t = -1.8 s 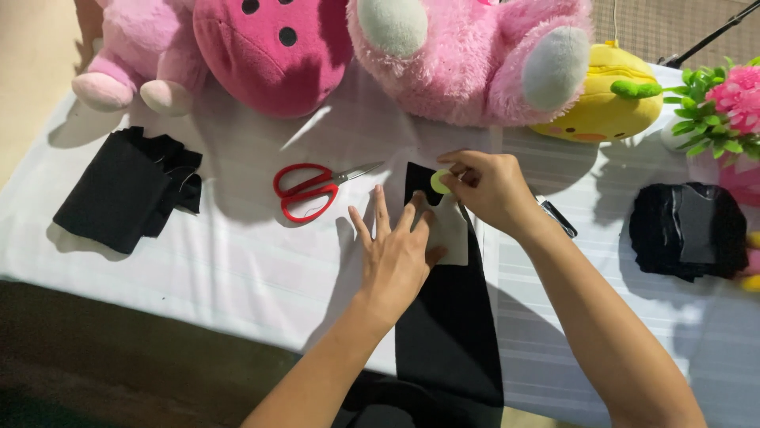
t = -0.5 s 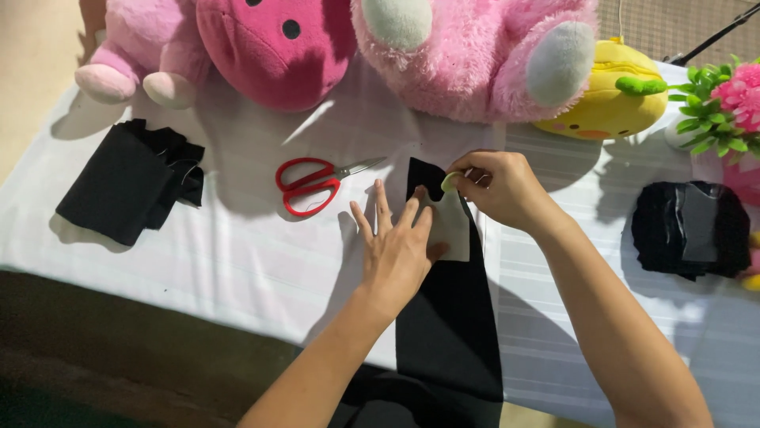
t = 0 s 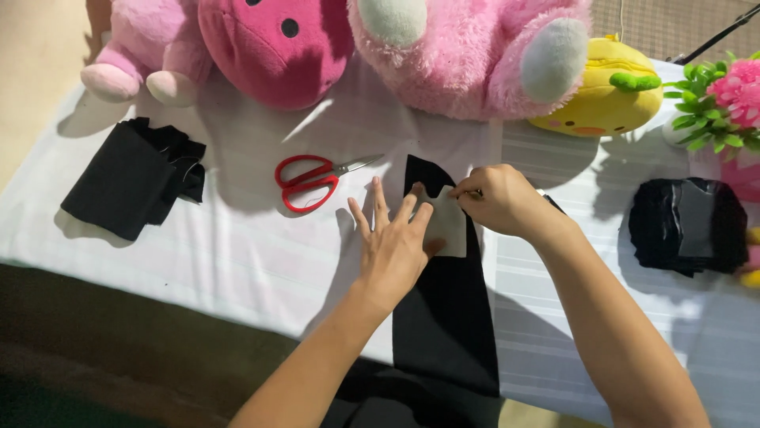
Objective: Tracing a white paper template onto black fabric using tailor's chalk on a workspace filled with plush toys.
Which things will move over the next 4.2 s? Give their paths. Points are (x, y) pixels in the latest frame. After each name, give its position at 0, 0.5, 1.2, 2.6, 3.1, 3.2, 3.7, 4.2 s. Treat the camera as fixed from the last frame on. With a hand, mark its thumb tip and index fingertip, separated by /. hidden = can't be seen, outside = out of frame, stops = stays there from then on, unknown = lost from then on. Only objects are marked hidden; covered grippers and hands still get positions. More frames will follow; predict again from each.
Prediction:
left hand: (421, 240)/(427, 212) (422, 240)/(428, 209) (427, 245)/(429, 215) (411, 219)/(418, 217) (441, 212)/(443, 197) (440, 211)/(446, 194) (444, 229)/(452, 216) (445, 223)/(451, 208)
right hand: (466, 196)/(455, 196) (461, 207)/(461, 214) (466, 204)/(456, 191) (455, 214)/(452, 198) (458, 217)/(453, 199) (457, 217)/(457, 201) (460, 214)/(459, 196) (479, 210)/(470, 184)

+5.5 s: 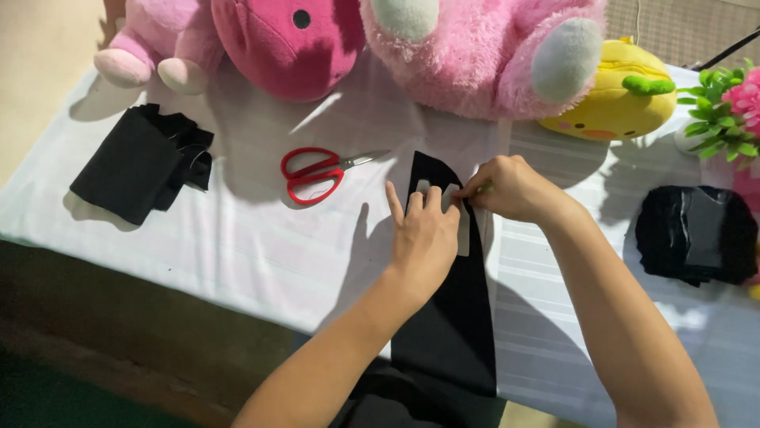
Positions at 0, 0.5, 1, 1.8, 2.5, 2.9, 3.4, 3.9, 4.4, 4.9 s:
yellow-green round tailor's chalk: (482, 189) hidden hidden (485, 197) (467, 174) (443, 175) (438, 179) (438, 180) (452, 179) (460, 191)
left hand: (441, 223)/(447, 229) (415, 215)/(434, 203) (422, 221)/(425, 208) stops
right hand: (472, 200)/(458, 194) (470, 202)/(459, 197) (469, 206)/(459, 203) (467, 203)/(458, 197) (454, 183)/(453, 150) (442, 181)/(449, 164) (440, 179)/(441, 166) (444, 180)/(442, 168) (457, 179)/(458, 173) (466, 193)/(465, 183)

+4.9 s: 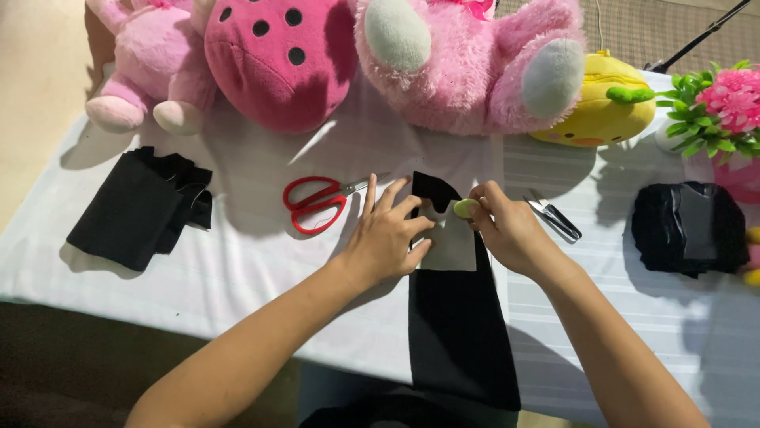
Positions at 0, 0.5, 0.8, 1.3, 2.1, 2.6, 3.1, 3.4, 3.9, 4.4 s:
yellow-green round tailor's chalk: (465, 208) (461, 206) (462, 205) (463, 204) (481, 184) (459, 191) (458, 192) (456, 193) (456, 192) (476, 185)
left hand: (426, 243)/(427, 227) (425, 241)/(430, 228) (418, 240)/(428, 244) (430, 239)/(435, 256) (439, 239)/(445, 244) (444, 234)/(443, 247) (444, 236)/(439, 250) (443, 238)/(438, 252) (440, 239)/(436, 253) (444, 235)/(446, 242)
right hand: (472, 209)/(470, 200) (471, 207)/(474, 200) (469, 208)/(473, 199) (470, 209)/(473, 199) (489, 188)/(491, 179) (464, 187)/(460, 179) (465, 189)/(460, 183) (460, 189)/(457, 184) (459, 190)/(456, 185) (482, 190)/(482, 178)

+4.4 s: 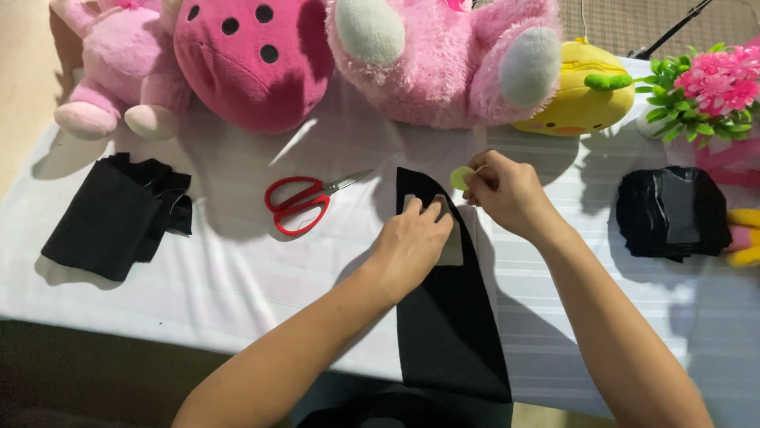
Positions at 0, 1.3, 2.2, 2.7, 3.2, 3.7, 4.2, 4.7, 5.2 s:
yellow-green round tailor's chalk: (462, 178) (468, 188) (460, 191) (455, 188) (453, 189) (455, 196) (457, 207) stops
right hand: (468, 184)/(468, 171) (470, 197)/(471, 178) (464, 200)/(465, 181) (459, 197)/(458, 176) (460, 195)/(454, 176) (460, 204)/(457, 186) (461, 211)/(457, 198) stops

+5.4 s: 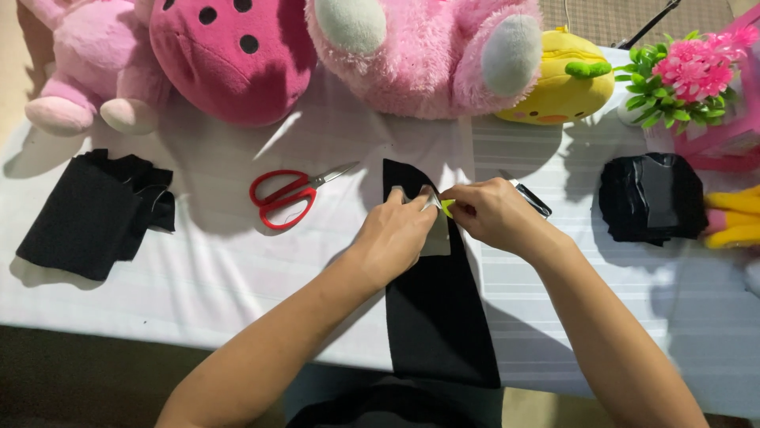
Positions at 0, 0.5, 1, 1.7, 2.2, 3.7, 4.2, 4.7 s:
yellow-green round tailor's chalk: (446, 207) (440, 180) (423, 178) (421, 179) (416, 189) (434, 169) (457, 221) (455, 203)
left hand: (409, 227)/(422, 221) (411, 228)/(418, 228) (412, 233)/(412, 234) (416, 243)/(409, 255) (419, 239)/(420, 227) (414, 240)/(405, 251) (406, 222)/(418, 215) (400, 219)/(408, 214)
right hand: (456, 206)/(447, 202) (451, 183)/(443, 172) (429, 176)/(423, 170) (430, 175)/(420, 172) (422, 180)/(412, 187) (431, 161)/(436, 158) (453, 207)/(437, 205) (448, 213)/(435, 208)

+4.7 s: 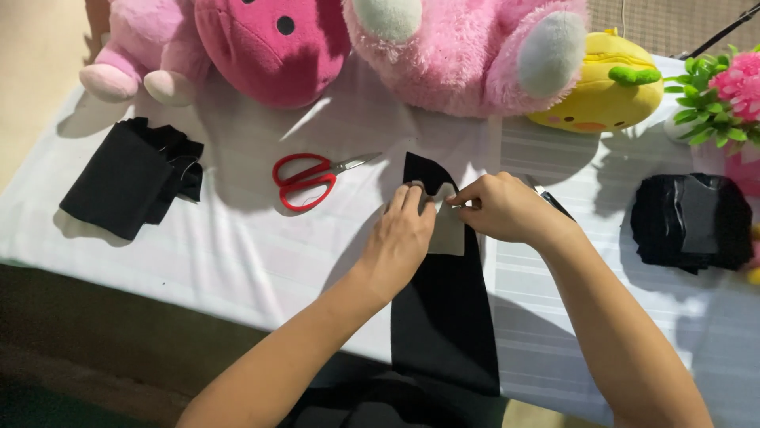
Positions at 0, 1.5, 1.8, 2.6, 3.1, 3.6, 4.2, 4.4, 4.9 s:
yellow-green round tailor's chalk: (475, 204) (431, 184) (430, 184) (432, 184) (429, 191) (427, 189) (428, 187) (460, 174) (477, 209)
left hand: (417, 214)/(426, 210) (418, 230)/(415, 237) (418, 230)/(415, 238) (418, 230)/(414, 237) (417, 231)/(413, 238) (414, 229)/(413, 239) (413, 231)/(413, 239) (412, 229)/(416, 235) (427, 230)/(431, 207)
right hand: (466, 214)/(454, 207) (434, 190)/(427, 179) (434, 188)/(431, 172) (436, 183)/(427, 175) (435, 190)/(421, 187) (439, 190)/(422, 183) (437, 187)/(427, 176) (466, 172)/(459, 151) (467, 214)/(452, 202)

